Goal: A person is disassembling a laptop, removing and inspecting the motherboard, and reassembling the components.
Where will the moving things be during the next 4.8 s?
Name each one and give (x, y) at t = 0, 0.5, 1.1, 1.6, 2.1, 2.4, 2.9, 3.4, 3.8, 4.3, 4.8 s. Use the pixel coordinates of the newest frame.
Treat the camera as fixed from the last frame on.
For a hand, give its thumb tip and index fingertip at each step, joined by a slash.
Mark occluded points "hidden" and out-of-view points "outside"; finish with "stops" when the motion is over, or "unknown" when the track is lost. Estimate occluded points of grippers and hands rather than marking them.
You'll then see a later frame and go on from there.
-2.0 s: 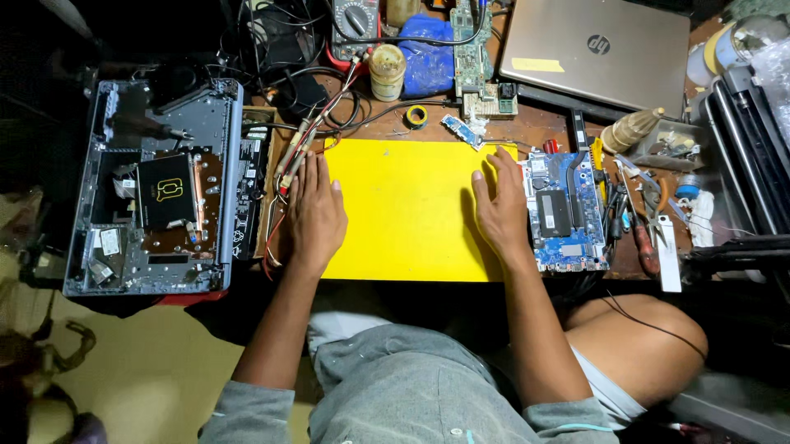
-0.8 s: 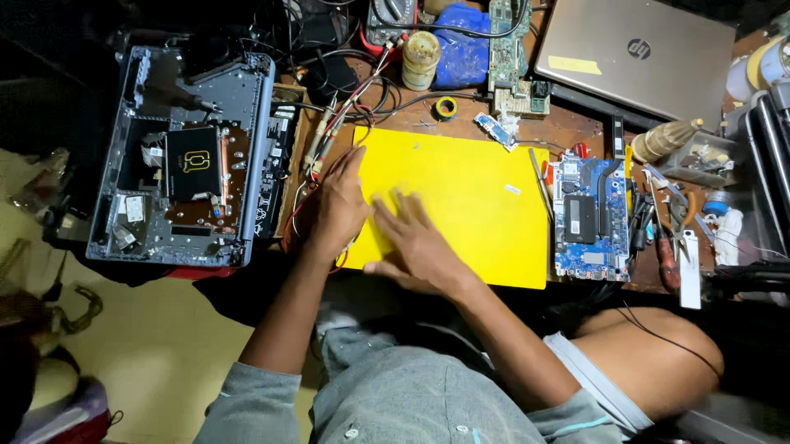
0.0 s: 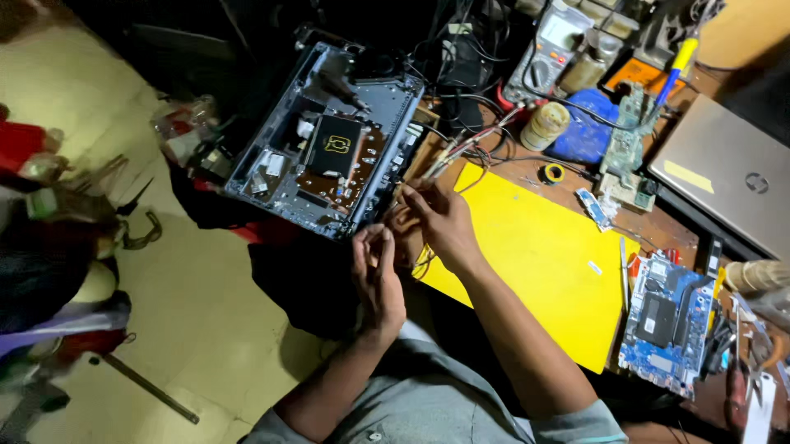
open laptop chassis: (326, 136) (366, 152) (374, 136) (493, 211) (596, 304) (586, 311) (557, 283) (549, 281) (561, 280) stops
left hand: (389, 230)/(385, 228) (377, 233)/(373, 243) (382, 243)/(371, 233) (423, 280)/(416, 241) (491, 248)/(504, 244) (506, 230)/(507, 222) (483, 229)/(485, 217) (480, 228)/(482, 217) (481, 231)/(480, 226) (464, 243)/(455, 240) (501, 228)/(496, 209)
right hand: (403, 188)/(404, 184) (399, 170)/(407, 181) (417, 168)/(429, 175) (527, 274)/(532, 271) (633, 370)/(641, 355) (611, 371)/(628, 350) (582, 335)/(584, 329) (580, 332)/(556, 324) (593, 327)/(550, 343) (583, 341)/(540, 358) (647, 315)/(687, 287)

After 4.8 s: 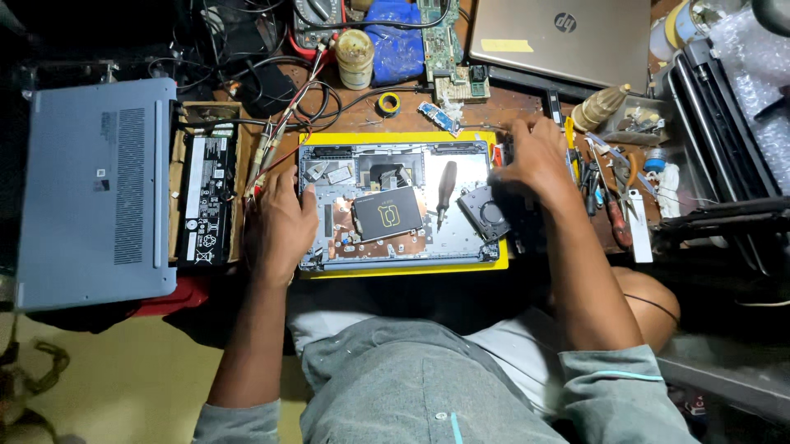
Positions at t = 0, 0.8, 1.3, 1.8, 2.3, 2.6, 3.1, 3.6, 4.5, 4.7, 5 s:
black SSD with yellow logo: (388, 213) (388, 213) (388, 213) (388, 213) (388, 213) (388, 213) (388, 213) (388, 213) (393, 219) (394, 208) (424, 146)
black laptop cooling fan: (488, 212) (488, 212) (488, 212) (488, 212) (488, 212) (488, 212) (488, 212) (488, 212) (481, 210) (486, 212) (504, 218)
blue laptop motherboard: (528, 216) (549, 198) (557, 196) (570, 192) (576, 194) (578, 205) stops
metal tweezers: hidden hidden hidden hidden hidden hidden hidden (506, 84) (524, 107) stops
left hand: (307, 190)/(295, 170) (308, 186)/(294, 166) (312, 190)/(296, 167) (314, 186)/(294, 165) (406, 163)/(405, 141) (454, 144)/(444, 131) (449, 142)/(441, 143) (438, 143)/(448, 133) (396, 246)/(373, 199) (401, 233)/(374, 185) (430, 172)/(404, 125)
right hand: (492, 179)/(510, 134) (486, 165)/(503, 123) (500, 171)/(511, 160) (503, 169)/(512, 165) (499, 173)/(508, 165) (492, 166)/(503, 160) (509, 143)/(513, 145) (513, 90)/(523, 100) (467, 220)/(493, 182) (476, 218)/(498, 185) (427, 213)/(454, 210)

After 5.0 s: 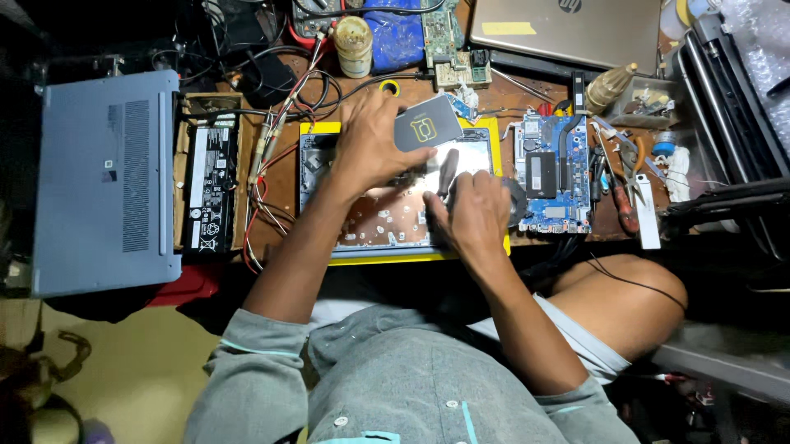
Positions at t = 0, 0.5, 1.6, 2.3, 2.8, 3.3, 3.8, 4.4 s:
black SSD with yellow logo: (425, 126) (446, 137) (459, 127) stops
brown-handled screwdriver: (447, 175) (501, 152) (476, 160) stops
black laptop cooling fan: (509, 201) (494, 207) (509, 199) (517, 202) (517, 198) (517, 190) stops
blue laptop motherboard: (552, 173) (552, 173) (567, 166) (611, 153) (654, 127) (405, 210) (380, 169) (389, 98)
left hand: (433, 156)/(406, 109) (449, 164)/(433, 114) (500, 218)/(502, 201) (509, 229)/(512, 213) (502, 210)/(503, 198) (307, 179)/(329, 179) (364, 201)/(380, 179) (429, 167)/(436, 185)
right hand: (431, 198)/(459, 195) (511, 169)/(515, 166) (568, 189)/(595, 184) (612, 163)/(612, 151) (563, 181)/(570, 168) (549, 215)/(485, 173) (491, 194)/(480, 155) (506, 164)/(490, 138)

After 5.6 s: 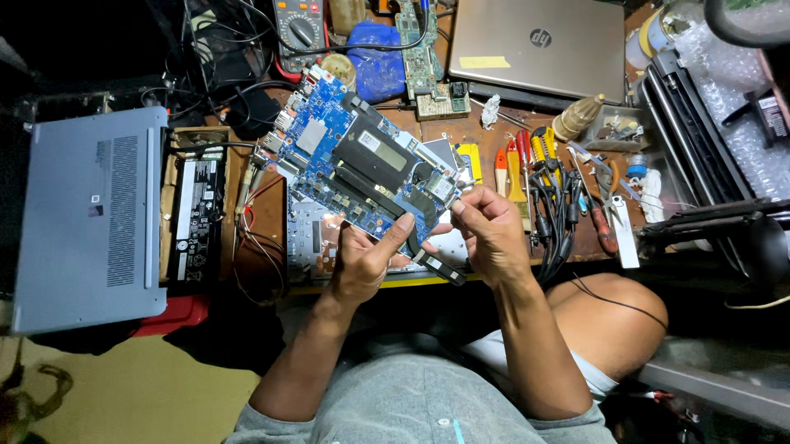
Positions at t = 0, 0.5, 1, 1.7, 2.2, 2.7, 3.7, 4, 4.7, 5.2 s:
blue laptop motherboard: (360, 160) (349, 157) (345, 164) (348, 165) (346, 162) (342, 158) (343, 158) (344, 155) (344, 166) (341, 164)
left hand: (427, 220)/(421, 233) (398, 208)/(418, 221) (396, 206)/(415, 219) (394, 204)/(413, 214) (394, 203)/(409, 213) (396, 212)/(413, 224) (395, 219)/(412, 229) (397, 219)/(414, 243) (395, 219)/(406, 222) (394, 231)/(406, 240)
right hand: (450, 204)/(457, 209) (472, 190)/(467, 193) (486, 191)/(470, 175) (466, 185)/(454, 188) (460, 189)/(461, 184) (441, 207)/(441, 212) (435, 211)/(436, 216) (435, 211)/(435, 215) (436, 207)/(442, 198) (434, 215)/(437, 201)

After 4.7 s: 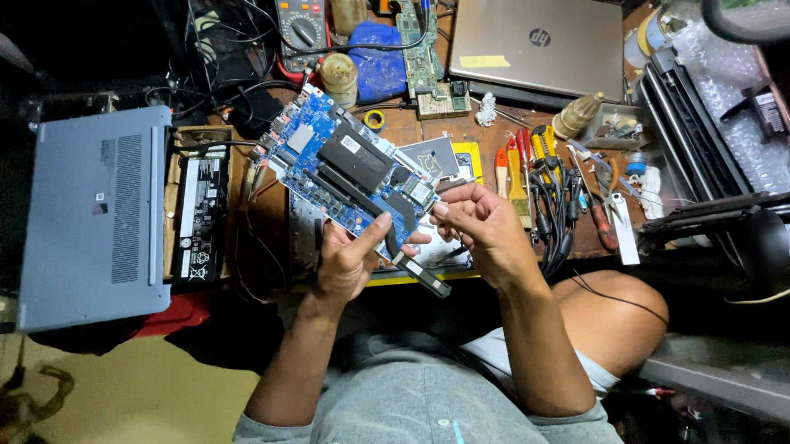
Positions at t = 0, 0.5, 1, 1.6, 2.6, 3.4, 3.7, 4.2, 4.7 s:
left hand: (398, 217)/(409, 220) (397, 228)/(409, 238) (398, 227)/(409, 249) (401, 230)/(409, 263) (377, 222)/(388, 204) (380, 228)/(392, 224) (388, 243)/(400, 241) (384, 230)/(392, 229) (390, 236)/(404, 262)
right hand: (438, 206)/(444, 197) (436, 213)/(438, 200) (436, 215)/(438, 199) (434, 217)/(437, 206) (536, 169)/(542, 140) (456, 207)/(451, 215) (510, 180)/(504, 183) (456, 216)/(450, 216) (524, 191)/(518, 186)

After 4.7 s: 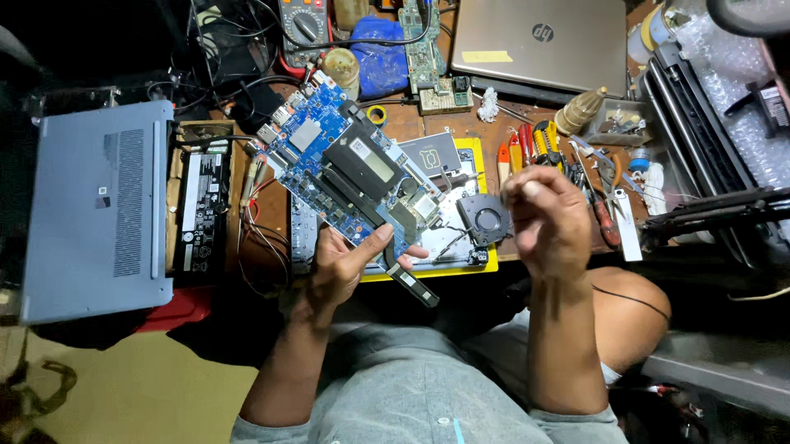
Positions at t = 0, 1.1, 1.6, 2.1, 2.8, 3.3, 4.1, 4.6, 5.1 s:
blue laptop motherboard: (349, 162) (349, 177) (373, 209) (389, 198) (360, 229) (355, 235) stops
left hand: (392, 229)/(406, 255) (399, 220)/(410, 196) (417, 232)/(426, 228) (399, 269)/(399, 267) (306, 279)/(308, 278) stops
right hand: (527, 186)/(521, 181) (476, 214)/(501, 173) (467, 203)/(464, 216) (448, 193)/(457, 192) (417, 209)/(421, 215) (408, 217)/(419, 223) (405, 208)/(417, 218) (403, 221)/(416, 217) (393, 236)/(423, 231)

